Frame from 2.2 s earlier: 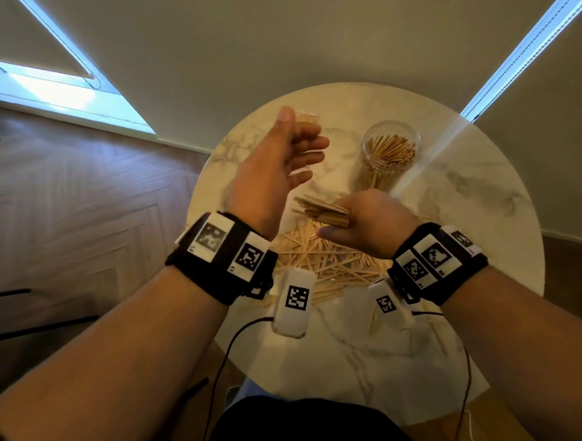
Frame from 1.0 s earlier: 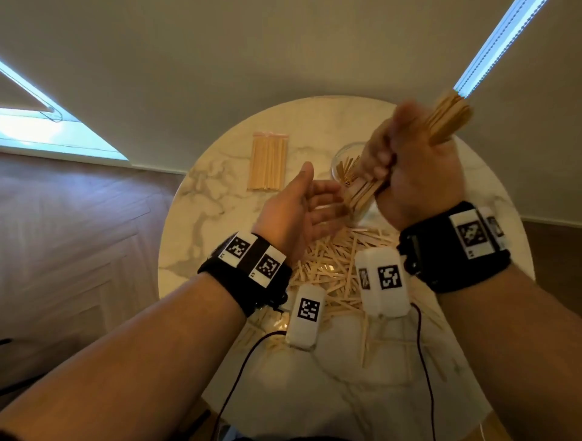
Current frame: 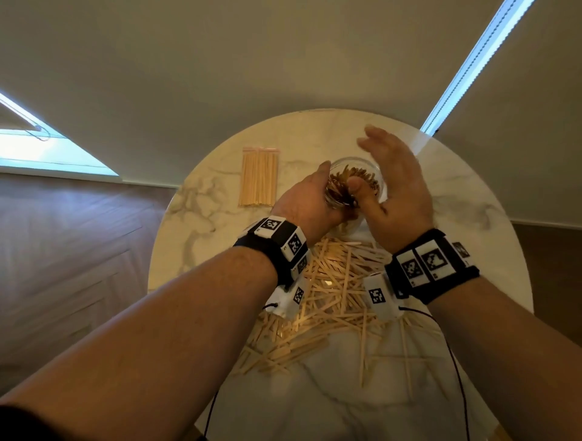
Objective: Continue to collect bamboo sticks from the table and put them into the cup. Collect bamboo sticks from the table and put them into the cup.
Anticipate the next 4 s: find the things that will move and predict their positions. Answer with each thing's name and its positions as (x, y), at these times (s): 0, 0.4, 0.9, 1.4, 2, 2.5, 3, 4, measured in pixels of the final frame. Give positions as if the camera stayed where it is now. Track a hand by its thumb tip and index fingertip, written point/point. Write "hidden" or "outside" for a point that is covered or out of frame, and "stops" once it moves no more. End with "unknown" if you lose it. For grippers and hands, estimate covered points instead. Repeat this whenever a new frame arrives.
loose pile of bamboo sticks: (332, 296) (332, 296) (332, 296) (332, 296) (327, 292) (330, 288) (326, 281) (324, 274)
left hand: (357, 209)/(327, 160) (344, 206)/(327, 161) (349, 208)/(328, 160) (342, 214)/(344, 181) (281, 386)/(268, 337) (286, 360)/(249, 310) (271, 356)/(253, 315) (225, 379)/(231, 351)
right hand: (352, 177)/(365, 138) (338, 207)/(330, 182) (348, 203)/(350, 204) (382, 212)/(383, 190) (412, 366)/(409, 342) (371, 366)/(366, 339) (343, 359)/(338, 340) (288, 345)/(266, 313)

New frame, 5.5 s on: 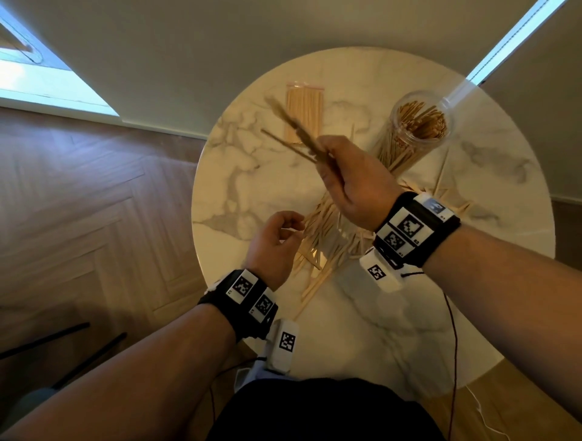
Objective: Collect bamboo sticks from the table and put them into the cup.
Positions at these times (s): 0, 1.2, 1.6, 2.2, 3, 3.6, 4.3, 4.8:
bundle of bamboo sticks: (326, 164) (515, 160) (488, 163) (472, 159) (428, 180) (443, 178) (451, 175) (466, 167)
single bamboo stick: hidden hidden hidden hidden (430, 146) (351, 103) (439, 196) hidden
left hand: (298, 234)/(303, 219) (384, 240)/(389, 248) (412, 182)/(411, 190) (383, 198)/(394, 182) (424, 152)/(453, 128) (345, 95)/(361, 99) (464, 213)/(469, 183) (494, 195)/(462, 207)
right hand: (321, 161)/(318, 144) (555, 113)/(549, 121) (508, 114)/(503, 123) (485, 123)/(474, 131) (430, 145)/(413, 137) (437, 153)/(432, 147) (463, 140)/(439, 143) (478, 139)/(456, 147)

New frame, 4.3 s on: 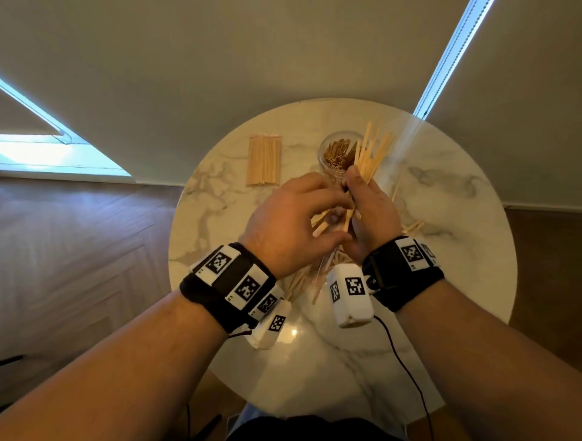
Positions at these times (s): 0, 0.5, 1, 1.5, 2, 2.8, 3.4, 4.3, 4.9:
bundle of bamboo sticks: (353, 198) (365, 190) (363, 186) (352, 150) (325, 147) (309, 209) (315, 219) (393, 128) (358, 144)
single bamboo stick: hidden (350, 193) (290, 156) (297, 210) hidden hidden hidden hidden hidden
left hand: (348, 229)/(349, 203) (352, 212)/(337, 224) (246, 190)/(256, 192) (277, 194)/(293, 202) (298, 204)/(324, 197) (195, 112)/(263, 124) (311, 152)/(326, 172) (352, 171)/(330, 132) (351, 170)/(334, 131)
right hand: (353, 169)/(338, 173) (367, 167)/(354, 175) (382, 148)/(366, 164) (356, 108)/(342, 149) (277, 144)/(290, 144) (283, 232)/(304, 233) (287, 226)/(292, 220) (429, 72)/(407, 102) (344, 131)/(340, 133)

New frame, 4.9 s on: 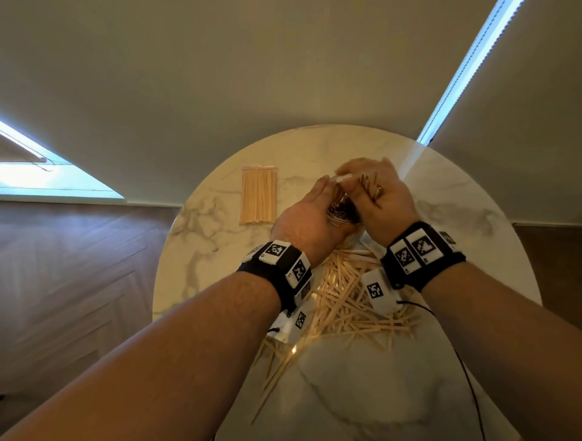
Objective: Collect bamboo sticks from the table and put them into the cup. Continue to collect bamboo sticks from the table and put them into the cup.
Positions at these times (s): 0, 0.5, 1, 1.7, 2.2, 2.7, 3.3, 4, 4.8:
bundle of bamboo sticks: (364, 193) (346, 198) hidden hidden hidden hidden hidden hidden hidden
loose pile of bamboo sticks: (344, 298) (344, 298) (344, 298) (344, 298) (356, 292) (355, 297) (324, 308) (306, 307) (309, 276)
left hand: (357, 220)/(336, 173) (350, 219)/(331, 174) (340, 207)/(315, 153) (365, 196)/(356, 193) (367, 197)/(352, 207) (335, 256)/(328, 226) (285, 366)/(259, 316) (281, 321)/(279, 287) (250, 360)/(246, 327)
right hand: (347, 178)/(343, 179) (351, 191)/(353, 156) (357, 229)/(357, 214) (401, 240)/(394, 221) (404, 297)/(422, 261) (395, 260)/(391, 241) (394, 360)/(400, 311) (327, 333)/(316, 313) (297, 315)/(284, 310)

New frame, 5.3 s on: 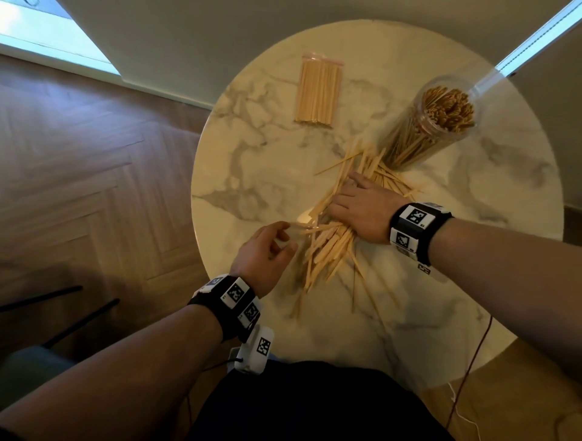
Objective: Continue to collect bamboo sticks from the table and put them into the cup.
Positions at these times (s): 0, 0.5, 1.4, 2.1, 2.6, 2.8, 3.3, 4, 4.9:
bundle of bamboo sticks: (350, 214) (355, 208) (449, 128) (511, 157) (477, 175) (465, 187) (464, 194) (481, 161) (446, 170)
loose pile of bamboo sticks: (350, 195) (349, 218) stops
pair of bamboo sticks: hidden hidden (411, 90) (459, 128) (433, 146) (350, 103) (517, 104) (438, 153) hidden
left hand: (295, 243)/(289, 225) (290, 231)/(288, 220) (323, 248)/(328, 225) (464, 98)/(506, 121) (410, 106)/(441, 115) (328, 70)/(364, 70) (496, 12)/(508, 56) (436, 109)/(444, 80) (495, 48)/(501, 27)
right hand: (350, 217)/(330, 213) (342, 216)/(341, 210) (414, 128)/(412, 162) (481, 153)/(468, 167) (439, 188)/(452, 212) (427, 203)/(442, 225) (431, 204)/(439, 225) (456, 166)/(456, 188) (404, 188)/(422, 201)

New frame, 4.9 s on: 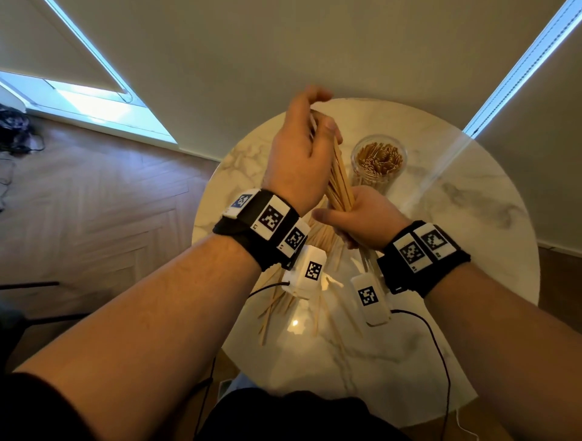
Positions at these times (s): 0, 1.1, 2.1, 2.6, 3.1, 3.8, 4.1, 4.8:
bundle of bamboo sticks: (345, 198) (384, 141) (334, 234) (343, 239) (409, 165) (339, 173) (313, 207) (409, 141)
left hand: (326, 118)/(333, 107) (319, 197)/(349, 197) (321, 166)/(331, 182) (342, 161)/(350, 184) (308, 204)/(356, 226) (314, 177)/(339, 187) (304, 100)/(334, 127) (343, 166)/(350, 142)
right hand: (313, 211)/(331, 221) (322, 152)/(336, 137) (314, 248)/(330, 248) (320, 254)/(342, 251) (364, 149)/(364, 178) (289, 174)/(308, 187) (290, 210)/(305, 211) (416, 95)/(414, 117)

